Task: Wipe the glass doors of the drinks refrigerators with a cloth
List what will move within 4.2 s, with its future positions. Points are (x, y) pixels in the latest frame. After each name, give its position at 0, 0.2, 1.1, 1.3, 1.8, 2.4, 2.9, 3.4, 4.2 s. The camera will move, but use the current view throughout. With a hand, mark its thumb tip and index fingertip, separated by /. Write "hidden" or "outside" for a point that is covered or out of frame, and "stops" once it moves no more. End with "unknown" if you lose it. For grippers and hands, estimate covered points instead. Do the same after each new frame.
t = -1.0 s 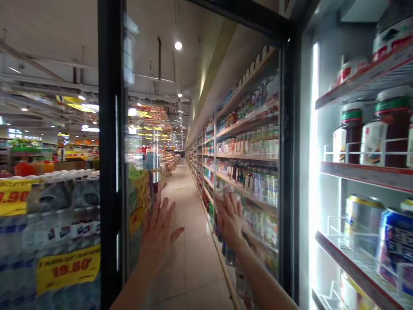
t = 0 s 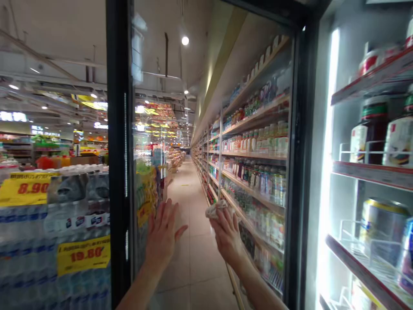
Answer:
crumpled light patterned cloth: (217, 211) (245, 198) (253, 187) (242, 192) (248, 188) (238, 180) (230, 183) (236, 173) (201, 195)
left hand: (184, 221)/(177, 204) (184, 221)/(177, 205) (183, 221)/(177, 205) (183, 221)/(177, 206) (183, 222)/(177, 206) (183, 222)/(177, 206) (183, 223)/(177, 206) (183, 222)/(178, 206) (191, 215)/(187, 199)
right hand: (227, 222)/(220, 208) (232, 214)/(232, 198) (240, 202)/(240, 188) (244, 204)/(242, 189) (248, 200)/(243, 189) (238, 193)/(233, 181) (227, 199)/(221, 187) (231, 188)/(228, 175) (207, 207)/(202, 186)

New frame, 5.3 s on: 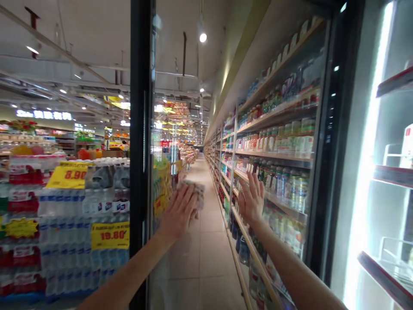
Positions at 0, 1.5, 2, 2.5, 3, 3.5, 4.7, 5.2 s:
crumpled light patterned cloth: (192, 195) (198, 145) (210, 163) (183, 121) (214, 157) (190, 151) (179, 147) (208, 177)
left hand: (191, 201)/(194, 184) (202, 158)/(207, 139) (207, 168)/(217, 153) (204, 139)/(205, 119) (206, 160)/(215, 142) (196, 164)/(199, 144) (191, 167)/(191, 146) (202, 177)/(211, 159)

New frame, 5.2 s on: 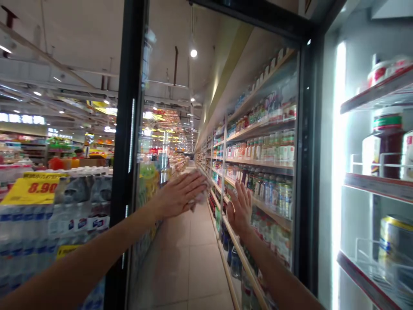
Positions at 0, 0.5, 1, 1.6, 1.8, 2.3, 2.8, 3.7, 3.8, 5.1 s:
crumpled light patterned cloth: (197, 188) (183, 156) (188, 136) (224, 132) (291, 141) (278, 155) (261, 169) (241, 181) (230, 193) (262, 198)
left hand: (191, 187)/(200, 169) (195, 179)/(197, 159) (175, 149)/(171, 125) (188, 155)/(186, 135) (187, 154)/(186, 134) (198, 189)/(197, 171) (197, 188)/(196, 170) (185, 204)/(182, 187) stops
right hand: (231, 203)/(227, 189) (231, 202)/(227, 189) (185, 151)/(185, 137) (229, 145)/(226, 130) (274, 138)/(278, 127) (257, 160)/(261, 145) (252, 181)/(254, 166) (240, 197)/(238, 182) (237, 205)/(231, 191) (255, 211)/(254, 197)

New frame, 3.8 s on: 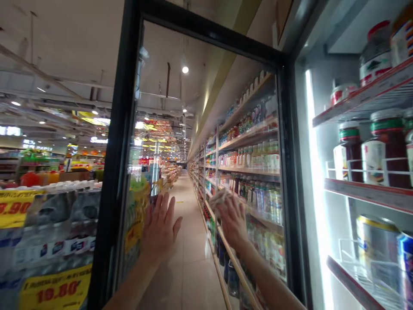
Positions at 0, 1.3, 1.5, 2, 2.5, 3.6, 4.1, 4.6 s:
crumpled light patterned cloth: (222, 201) (253, 206) (253, 206) (209, 235) (245, 217) (244, 198) (267, 175) (273, 158)
right hand: (230, 213)/(224, 200) (248, 219)/(246, 204) (249, 222)/(248, 207) (227, 244)/(216, 231) (245, 233)/(240, 218) (252, 205)/(246, 193) (258, 183)/(256, 170) (262, 163)/(264, 152)

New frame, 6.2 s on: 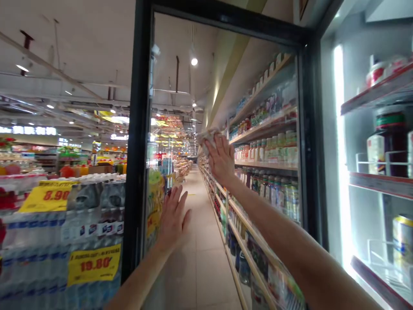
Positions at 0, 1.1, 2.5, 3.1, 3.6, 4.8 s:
crumpled light patterned cloth: (210, 141) (213, 187) (246, 205) (263, 211) (279, 193) (279, 171)
left hand: (186, 210)/(185, 193) (184, 214)/(179, 196) (198, 210)/(197, 194) stops
right hand: (209, 166)/(203, 153) (216, 206)/(206, 196) (248, 218)/(244, 203) (264, 222)/(263, 207) (272, 205)/(272, 191) (265, 181)/(270, 168)

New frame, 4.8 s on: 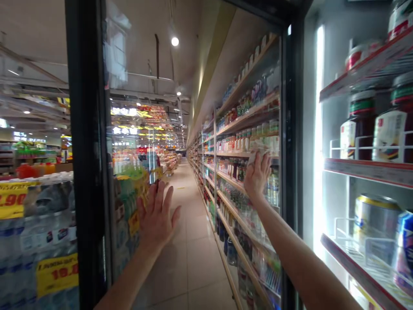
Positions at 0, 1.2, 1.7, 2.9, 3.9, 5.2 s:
crumpled light patterned cloth: (260, 160) (188, 139) (179, 140) (168, 202) (207, 217) (196, 161)
right hand: (247, 171)/(251, 157) (230, 178)/(233, 161) (231, 178)/(233, 162) (231, 179)/(231, 163) (234, 179)/(230, 165) (233, 179)/(230, 166)

